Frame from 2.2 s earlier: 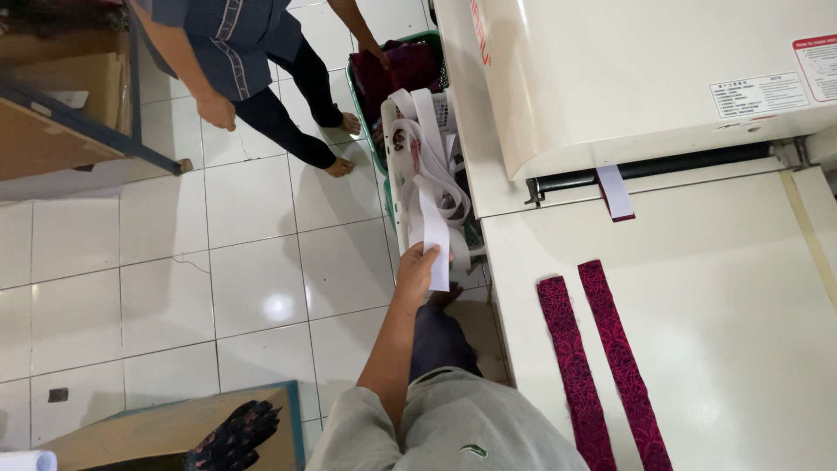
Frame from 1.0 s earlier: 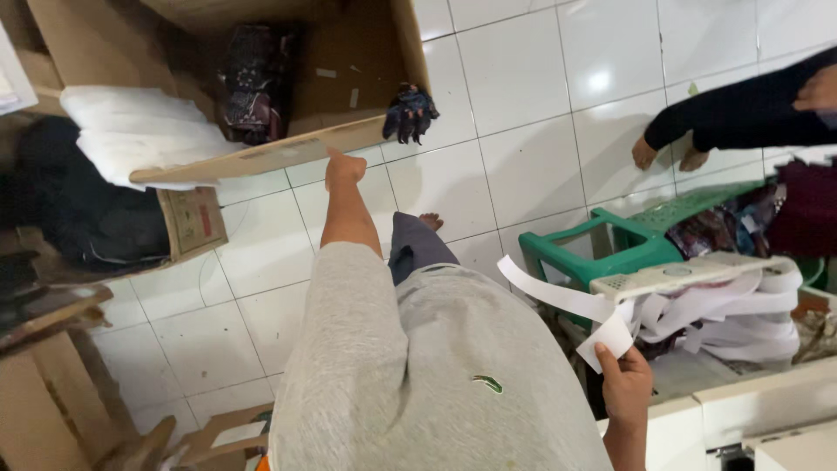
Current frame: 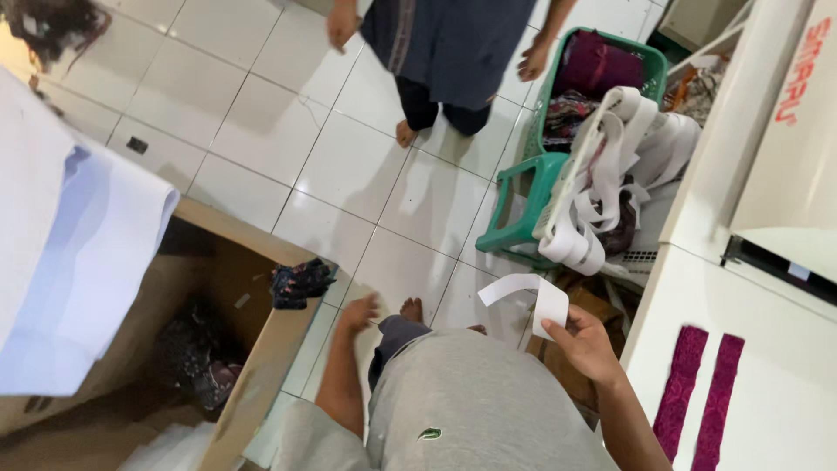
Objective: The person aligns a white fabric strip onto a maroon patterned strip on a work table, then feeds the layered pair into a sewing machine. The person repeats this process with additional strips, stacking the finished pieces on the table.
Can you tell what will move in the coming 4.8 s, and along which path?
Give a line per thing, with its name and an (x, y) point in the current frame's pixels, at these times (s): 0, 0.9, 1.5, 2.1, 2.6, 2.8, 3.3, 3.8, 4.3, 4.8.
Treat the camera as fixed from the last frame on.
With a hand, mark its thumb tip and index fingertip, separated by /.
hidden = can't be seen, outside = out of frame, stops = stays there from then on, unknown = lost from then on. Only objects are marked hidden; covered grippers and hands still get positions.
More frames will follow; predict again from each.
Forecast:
white fabric strip: (539, 285) (686, 424) (681, 463) (687, 463) (688, 467) (688, 466) (687, 466) outside stops
maroon patterned fabric strip: (717, 406) (717, 406) (717, 406) (717, 406) (717, 406) (717, 406) (717, 406) (717, 406) (717, 406) (698, 470)
left hand: (389, 301)/(389, 288) (726, 323)/(715, 325) (720, 367)/(737, 354) (738, 336)/(732, 329) (736, 341)/(728, 328) (733, 339)/(727, 327) (721, 342)/(728, 339) (725, 384)/(741, 343) stops
right hand: (545, 321)/(541, 310) outside outside outside outside outside outside outside outside outside

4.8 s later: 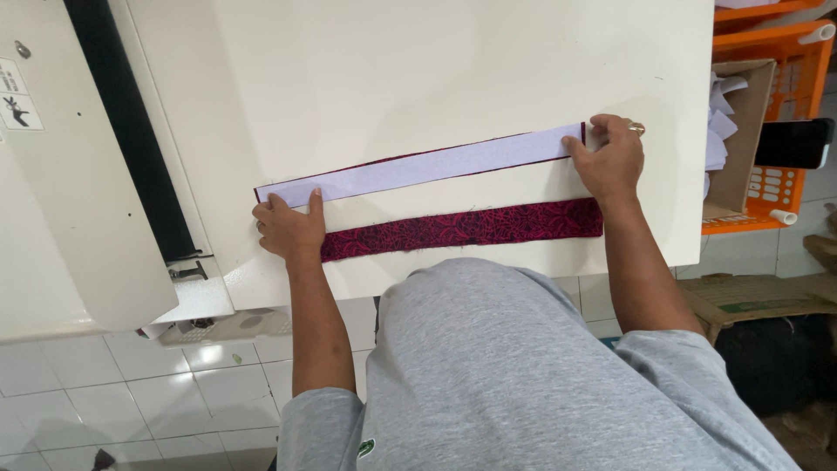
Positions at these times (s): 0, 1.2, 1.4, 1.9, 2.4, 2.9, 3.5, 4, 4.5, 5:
white fabric strip: (420, 167) (296, 142) (283, 142) (268, 142) (242, 146) (222, 153) (219, 153) (208, 155) (189, 155) (163, 164)
maroon patterned fabric strip: (420, 154) (292, 133) (278, 133) (260, 133) (238, 136) (230, 165) (229, 165) (221, 167) (193, 167) (167, 176)
left hand: (317, 193)/(271, 198) (229, 148)/(187, 161) (214, 145)/(175, 161) (260, 166)/(220, 174) (305, 197)/(270, 196) (259, 182)/(269, 177) (212, 149)/(223, 153) (220, 154)/(207, 168) (299, 151)/(262, 143) (318, 169)/(286, 153)
right hand: (569, 140)/(593, 124) (630, 139)/(640, 130) (630, 139)/(639, 132) (572, 116)/(576, 118) (356, 133)/(362, 102) (341, 142)/(355, 125) (334, 137)/(345, 125) (333, 136)/(342, 122) (330, 135)/(339, 109) (384, 133)/(399, 116)

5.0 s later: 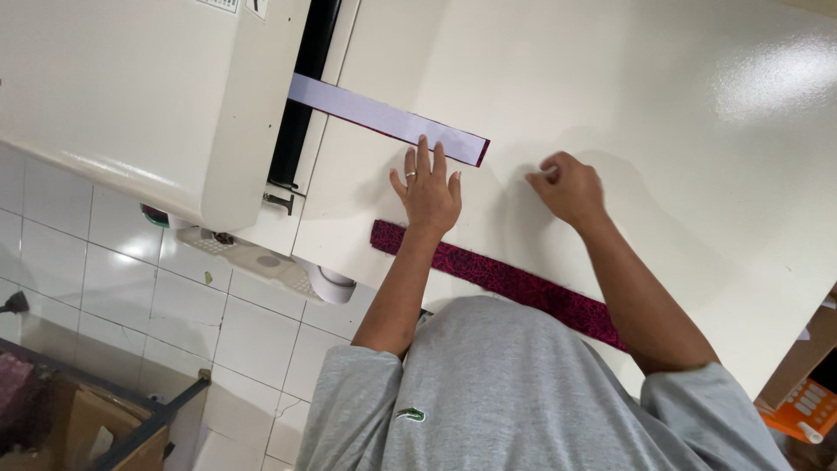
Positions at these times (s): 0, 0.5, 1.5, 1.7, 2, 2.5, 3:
white fabric strip: (360, 110) (360, 136) stops
maroon patterned fabric strip: (358, 123) (359, 150) stops
maroon patterned fabric strip: (505, 280) (526, 297) (501, 310) (504, 305) (531, 274) (566, 232) (558, 222)
left hand: (455, 177)/(435, 148) (394, 236)/(379, 237) (447, 292)/(447, 286) (424, 266)/(424, 269) (381, 214)/(386, 218) (463, 217)/(423, 183) (395, 232)/(360, 218)
right hand: (532, 180)/(550, 172) (658, 271)/(668, 273) (507, 301)/(511, 259) (538, 305)/(540, 293) (679, 316)/(681, 313) (658, 274)/(703, 250) (661, 274)/(696, 251)

